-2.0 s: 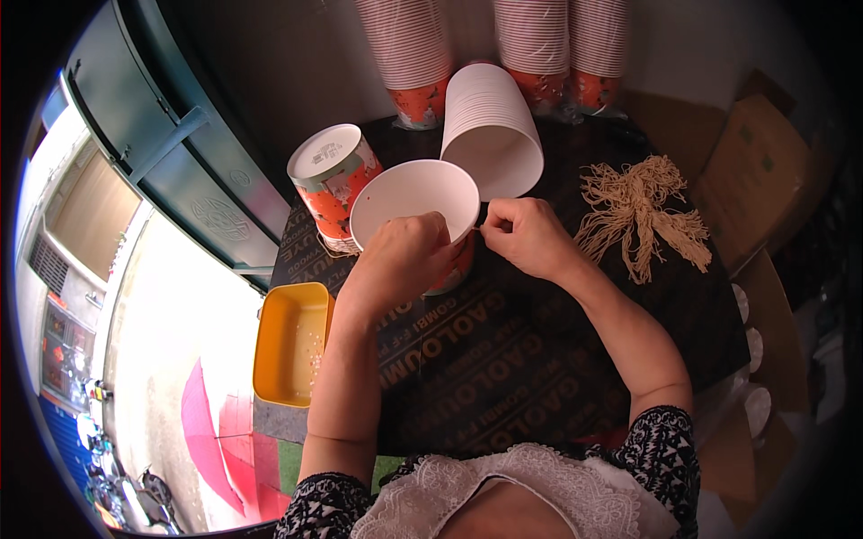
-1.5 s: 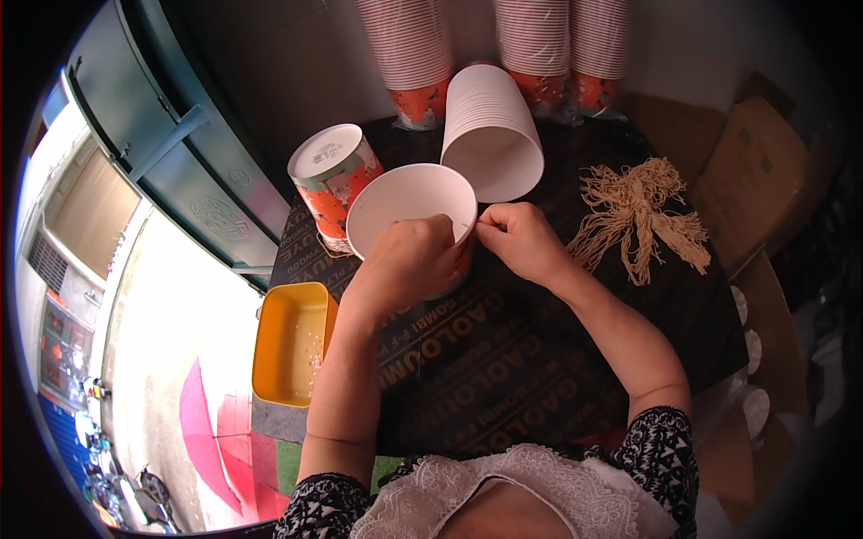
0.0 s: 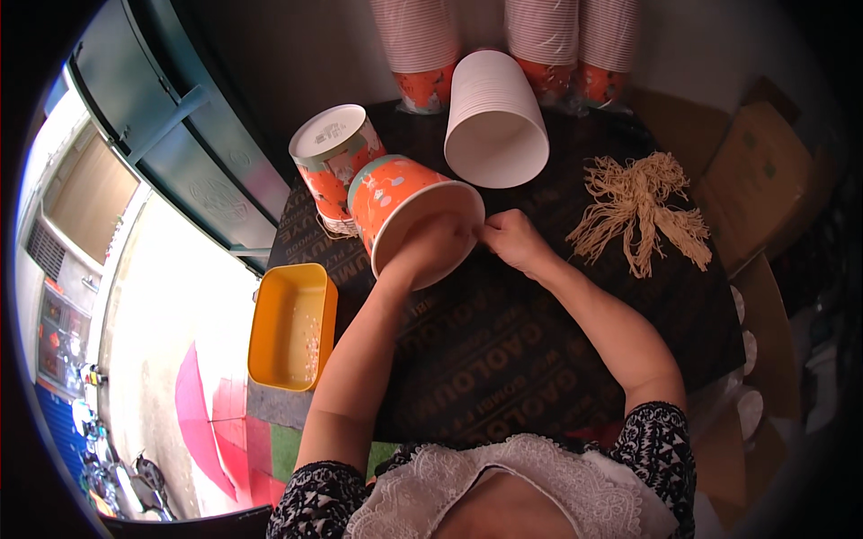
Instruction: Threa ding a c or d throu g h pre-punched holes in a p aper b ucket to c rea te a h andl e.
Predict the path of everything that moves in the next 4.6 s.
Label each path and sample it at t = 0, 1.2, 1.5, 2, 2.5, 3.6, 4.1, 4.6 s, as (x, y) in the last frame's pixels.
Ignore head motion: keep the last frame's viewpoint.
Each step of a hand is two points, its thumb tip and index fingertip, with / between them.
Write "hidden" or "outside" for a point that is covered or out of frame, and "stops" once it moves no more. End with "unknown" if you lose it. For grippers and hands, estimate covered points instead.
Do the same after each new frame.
orange paper bucket: (411, 218) (427, 208) stops
tan cord: hidden (489, 233) (488, 232) (487, 231) (486, 230) hidden hidden (462, 295)
left hand: (464, 236)/(459, 235) (483, 246)/(484, 248) (477, 239)/(478, 245) (478, 249)/(481, 247) (467, 233)/(480, 232) (476, 238)/(479, 229) (475, 237)/(474, 227) (475, 246)/(474, 227)
right hand: (478, 231)/(486, 246) (493, 224)/(492, 230) (483, 217)/(473, 213) (481, 229)/(468, 234) (499, 230)/(494, 229) (486, 242)/(489, 241) (484, 244)/(486, 243) (462, 356)/(468, 347)

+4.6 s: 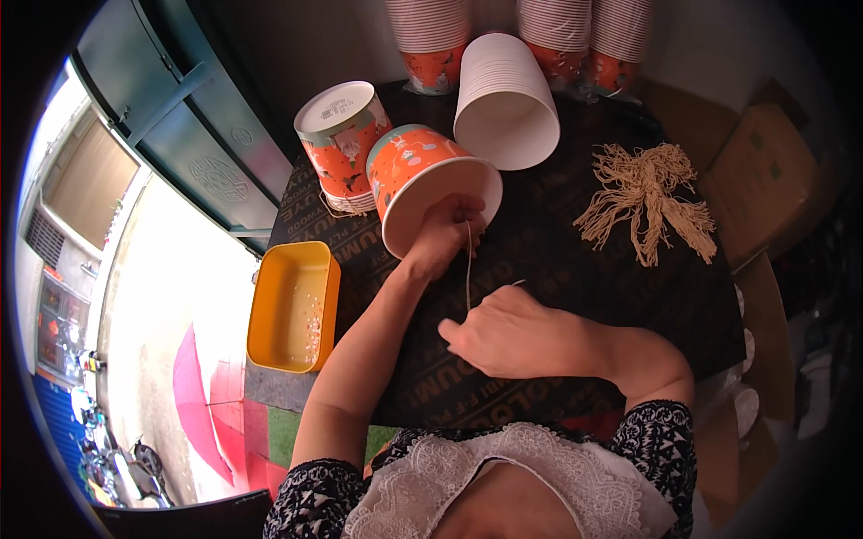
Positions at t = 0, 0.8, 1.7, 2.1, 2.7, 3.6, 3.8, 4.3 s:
tan cord: (468, 276) (475, 303) stops
left hand: (482, 228)/(481, 209) (479, 227)/(483, 208) (465, 222)/(461, 215) (467, 224)/(464, 211) (472, 226)/(468, 217) (462, 220)/(461, 216) (458, 220)/(456, 216) (480, 231)/(479, 233)
right hand: (468, 339)/(475, 329) (491, 207)/(488, 200) (489, 209)/(479, 195) (488, 206)/(473, 193) (483, 214)/(474, 208) (489, 223)/(490, 219) (493, 225)/(492, 220) (500, 224)/(490, 211)

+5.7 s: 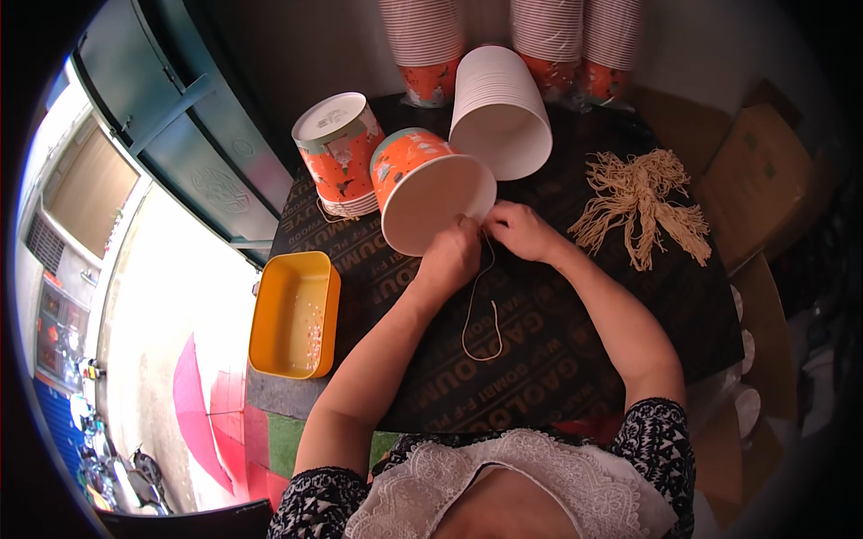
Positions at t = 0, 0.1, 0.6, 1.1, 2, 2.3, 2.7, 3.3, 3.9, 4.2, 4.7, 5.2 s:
orange paper bucket: (429, 190) (425, 191) (423, 195) (420, 196) (423, 195) (426, 194) (412, 191) stops
tan cord: (469, 307) (470, 307) (469, 310) (490, 301) (489, 299) (488, 300) (467, 285) (459, 277) (454, 281) (467, 263) stops
clear plastic bag: hidden hidden hidden hidden hidden hidden (717, 408) (717, 408) (717, 408) (717, 408) (668, 399) (749, 332)
left hand: (471, 238)/(473, 234) (471, 237)/(472, 232) (471, 232)/(470, 226) (469, 222)/(470, 226) (468, 235)/(470, 224) (467, 237)/(469, 225) (449, 226)/(453, 226) (452, 220)/(454, 228) (450, 208)/(453, 219) (449, 216)/(445, 227) stops
right hand: (489, 223)/(487, 225) (492, 209)/(492, 216) (477, 221)/(483, 215) (481, 232)/(486, 218) (482, 226)/(486, 225) (478, 229)/(480, 227) (461, 224)/(465, 225) (457, 222)/(458, 220) (482, 231)/(488, 224) (793, 313)/(788, 302) (699, 383)/(701, 387) (779, 309)/(772, 315)

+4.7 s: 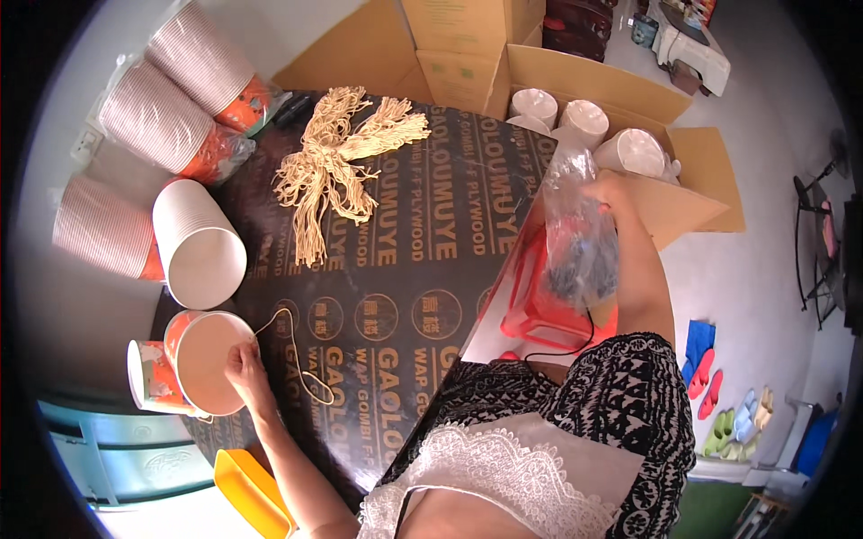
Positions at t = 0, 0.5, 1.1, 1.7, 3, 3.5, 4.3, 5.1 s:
tan cord: (295, 350) (297, 352) (297, 353) (294, 351) (308, 362) (321, 363) stops
clear plastic bag: (578, 226) (569, 108) (579, 148) (585, 150) (596, 150) stops
left hand: (244, 341)/(255, 357) (243, 339)/(255, 353) (243, 340)/(255, 354) (241, 339)/(253, 353) (253, 340)/(264, 344) (253, 335)/(265, 340) (249, 339)/(262, 350) (260, 337)/(261, 339)
right hand: (583, 190)/(591, 189) (573, 60)/(573, 73) (505, 102)/(540, 115) (530, 107)/(544, 112) (283, 322)/(278, 324) (272, 333)/(270, 328) (271, 322)/(278, 322) (264, 326)/(268, 323)

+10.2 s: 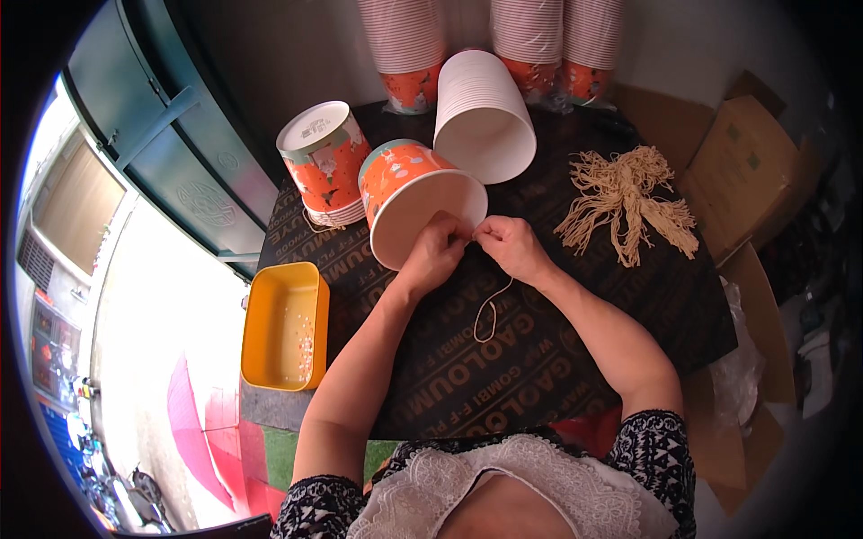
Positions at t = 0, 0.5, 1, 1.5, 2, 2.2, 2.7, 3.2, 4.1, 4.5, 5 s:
orange paper bucket: (421, 203) (420, 204) (417, 206) (417, 206) (420, 202) (420, 203) (420, 204) (423, 203) (403, 252) (401, 243) (409, 262)
tan cord: (495, 294) (496, 293) (495, 294) (495, 294) (495, 294) (495, 294) (497, 291) (497, 289) (502, 285) (527, 284) (508, 295)
left hand: (463, 243)/(467, 239) (468, 246)/(469, 236) (464, 241)/(463, 238) (465, 239)/(463, 239) (461, 247)/(459, 244) (459, 249)/(458, 246) (451, 246)/(452, 244) (457, 257)/(455, 253) (428, 282)/(430, 222) (434, 307)/(432, 254) (516, 364)/(511, 337)
right hand: (480, 234)/(478, 234) (479, 233)/(477, 232) (481, 232)/(479, 232) (482, 229)/(482, 229) (490, 223)/(492, 225) (492, 224)/(497, 225) (496, 221)/(502, 223) (478, 220)/(486, 226) (504, 246)/(516, 250) (560, 324)/(559, 345) (547, 303)/(541, 334)

